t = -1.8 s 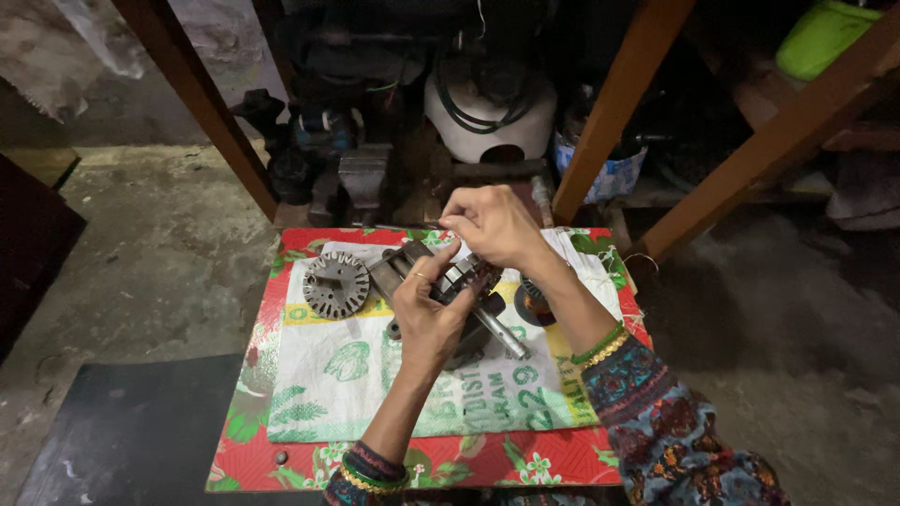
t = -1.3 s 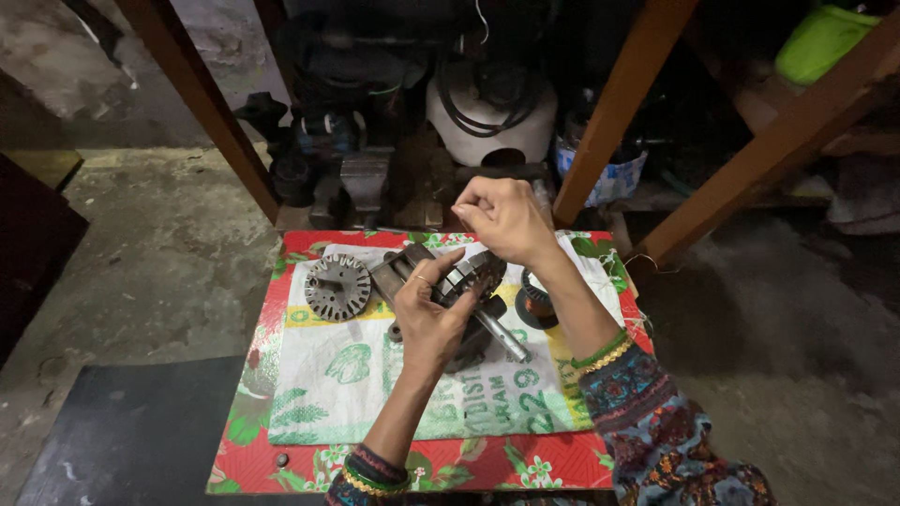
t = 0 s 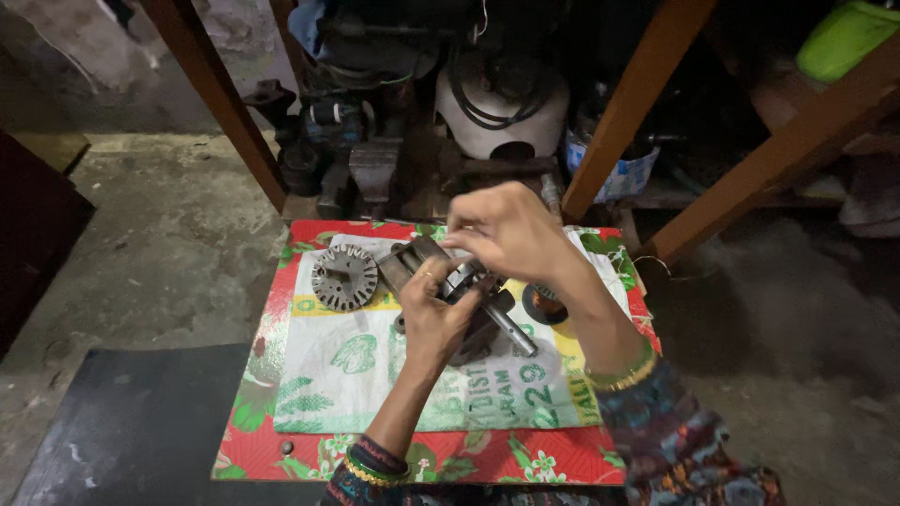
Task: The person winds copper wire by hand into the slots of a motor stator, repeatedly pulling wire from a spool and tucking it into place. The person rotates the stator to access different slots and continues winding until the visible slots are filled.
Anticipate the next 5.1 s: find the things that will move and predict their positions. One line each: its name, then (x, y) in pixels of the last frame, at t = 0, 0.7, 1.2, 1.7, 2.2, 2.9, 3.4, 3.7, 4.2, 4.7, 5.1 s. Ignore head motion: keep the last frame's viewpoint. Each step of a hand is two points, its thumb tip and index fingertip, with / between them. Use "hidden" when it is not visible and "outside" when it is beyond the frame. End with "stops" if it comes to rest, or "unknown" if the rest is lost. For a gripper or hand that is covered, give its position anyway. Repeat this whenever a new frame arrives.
thin copper wire: (444, 243) (477, 283) (504, 308) (522, 258) (461, 235) (459, 261) (488, 289) (491, 297) (515, 284) (488, 240) (473, 237)
right hand: (449, 239)/(459, 229) (489, 285)/(495, 285) (514, 313)/(513, 315) (526, 261)/(532, 268) (467, 236)/(473, 229) (466, 261)/(478, 256) (496, 292)/(497, 287) (497, 299)/(500, 296) (518, 283)/(517, 289) (496, 237)/(500, 236) (481, 235)/(491, 232)

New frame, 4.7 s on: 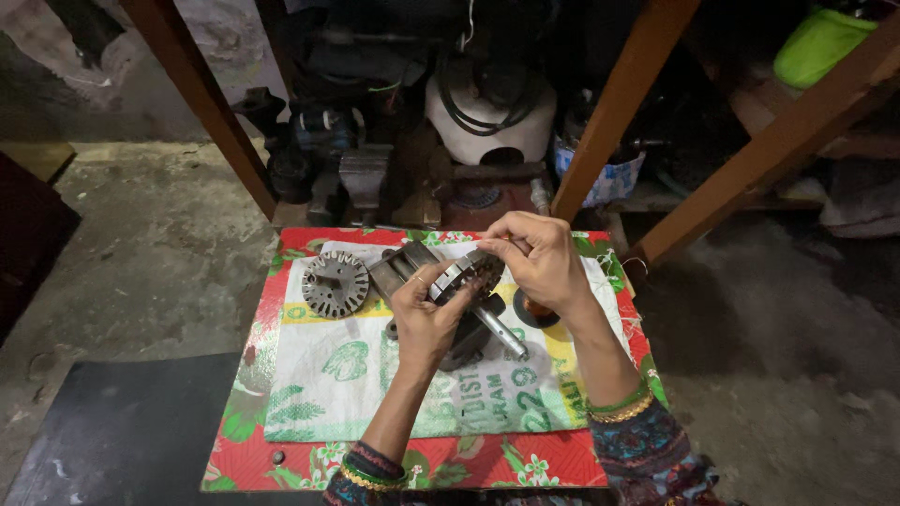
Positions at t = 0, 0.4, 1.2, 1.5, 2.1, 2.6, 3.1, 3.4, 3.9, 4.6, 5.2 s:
thin copper wire: (478, 245) (464, 242) (447, 250) (430, 257) (463, 279) (480, 301) (499, 263) (481, 241) (499, 233) (434, 246) (455, 265)
left hand: (470, 287)/(460, 266) (470, 288)/(460, 267) (472, 285)/(448, 261) (466, 285)/(423, 252) (465, 291)/(458, 272) (465, 291)/(459, 269) (471, 281)/(459, 259) (472, 282)/(459, 262) (472, 283)/(459, 262) (474, 280)/(432, 249) (464, 284)/(452, 255)
right hand: (486, 242)/(490, 240) (471, 240)/(481, 237) (448, 256)/(452, 240) (436, 261)/(444, 245) (471, 283)/(477, 276) (490, 303)/(486, 295) (507, 266)/(512, 265) (489, 243)/(495, 244) (502, 224)/(507, 232) (437, 246)/(444, 237) (462, 269)/(463, 258)

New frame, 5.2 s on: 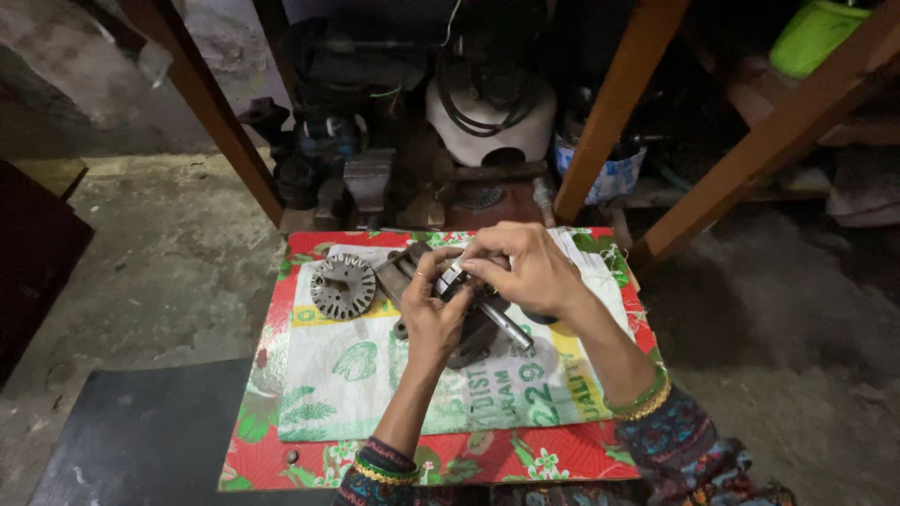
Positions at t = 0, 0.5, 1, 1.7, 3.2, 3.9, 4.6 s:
thin copper wire: (460, 264) (460, 264) (456, 255) (477, 285) hidden hidden hidden
left hand: (470, 283)/(457, 255) (470, 287)/(459, 251) (472, 286)/(448, 241) (468, 284)/(460, 264) (473, 291)/(453, 287) (471, 296)/(455, 281) (466, 294)/(447, 290)
right hand: (467, 268)/(468, 258) (469, 267)/(463, 256) (467, 257)/(458, 245) (486, 287)/(485, 274) (509, 349)/(506, 332) stops

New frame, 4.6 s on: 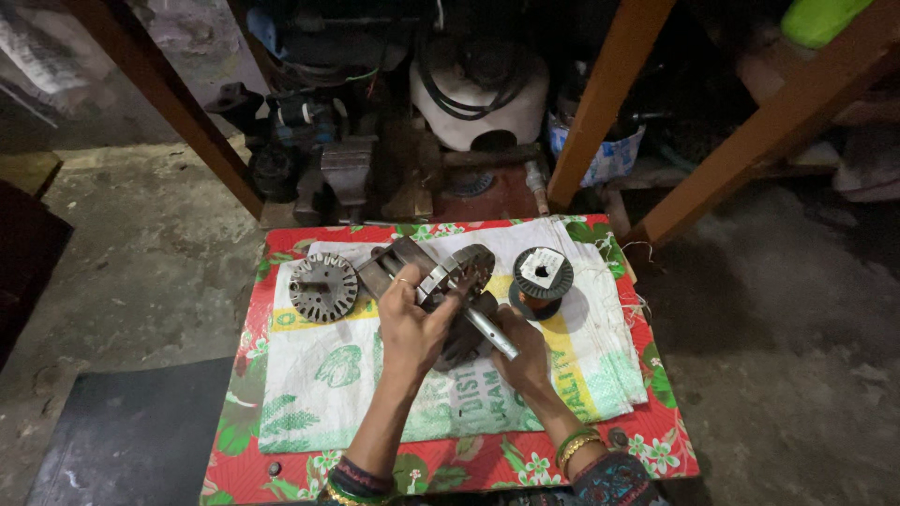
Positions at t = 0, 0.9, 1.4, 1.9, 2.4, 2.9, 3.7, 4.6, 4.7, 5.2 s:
thin copper wire: hidden hidden hidden hidden hidden hidden (464, 291) (480, 264) (473, 259) (459, 242)
left hand: (455, 290)/(435, 286) (462, 290)/(441, 280) (471, 288)/(441, 276) (473, 288)/(448, 273) (472, 287)/(446, 272) (479, 312)/(428, 249) (375, 217)/(428, 219) (401, 306)/(380, 287) stops
right hand: (500, 341)/(497, 322) (493, 343)/(494, 326) (486, 343)/(491, 326) (484, 342)/(493, 327) (486, 342)/(487, 330) (492, 341)/(493, 323) (484, 301)/(470, 293) (490, 267)/(505, 272) (481, 262)/(495, 265) (464, 244)/(479, 249)

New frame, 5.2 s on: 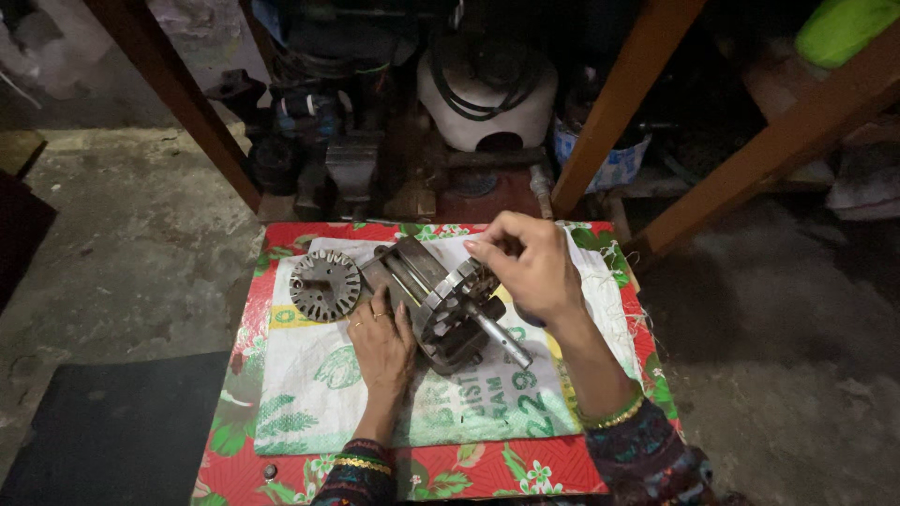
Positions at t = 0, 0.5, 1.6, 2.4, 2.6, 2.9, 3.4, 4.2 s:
thin copper wire: (465, 245) (467, 250) (457, 247) (463, 231) (484, 239) (518, 271) (536, 259) (578, 253)
left hand: (401, 305)/(381, 285) (402, 305)/(380, 285) (397, 309)/(381, 293) (476, 235)/(474, 223) (470, 237)/(475, 232) (458, 287)/(474, 280) (456, 326)/(471, 316) (464, 335)/(485, 316)
right hand: (470, 247)/(485, 252) (472, 247)/(482, 247) (462, 248)/(461, 237) (475, 234)/(474, 217) (498, 251)/(504, 224) (526, 276)/(529, 276) (539, 243)/(531, 257) (580, 249)/(589, 250)

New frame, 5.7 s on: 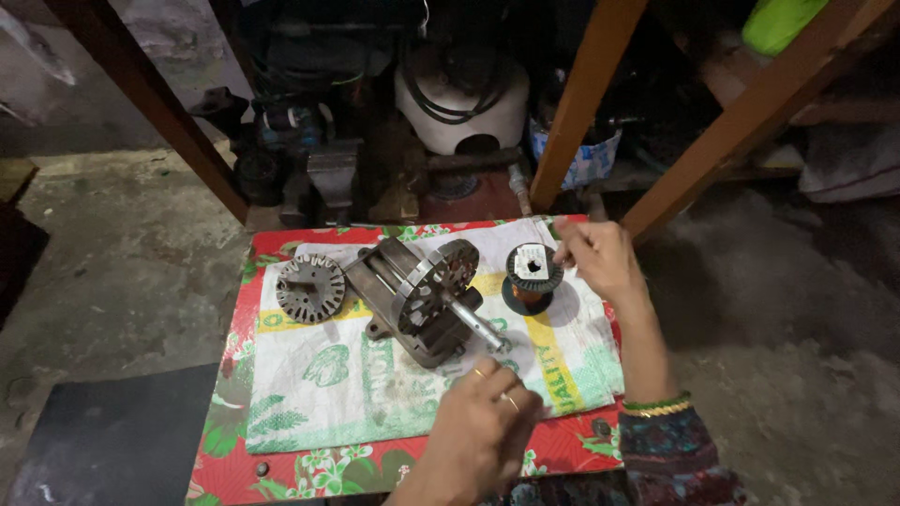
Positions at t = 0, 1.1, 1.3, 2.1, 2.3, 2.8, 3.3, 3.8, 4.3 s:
thin copper wire: (555, 229) (528, 223) (509, 253) (493, 286) (511, 282) (525, 253) (479, 270) (517, 242) (524, 184)
left hand: (538, 414)/(532, 408) (565, 477)/(588, 436) outside/(589, 447) (535, 331)/(482, 253) (515, 317)/(515, 259) (536, 396)/(559, 383) outside outside/(560, 495) (524, 285)/(501, 218)
right hand: (555, 222)/(557, 252) (533, 228)/(555, 234) (515, 250)/(538, 249) (495, 287)/(515, 274) (520, 300)/(522, 280) (526, 253)/(541, 244) (484, 267)/(501, 273) (522, 240)/(537, 244) (520, 266)/(523, 257)

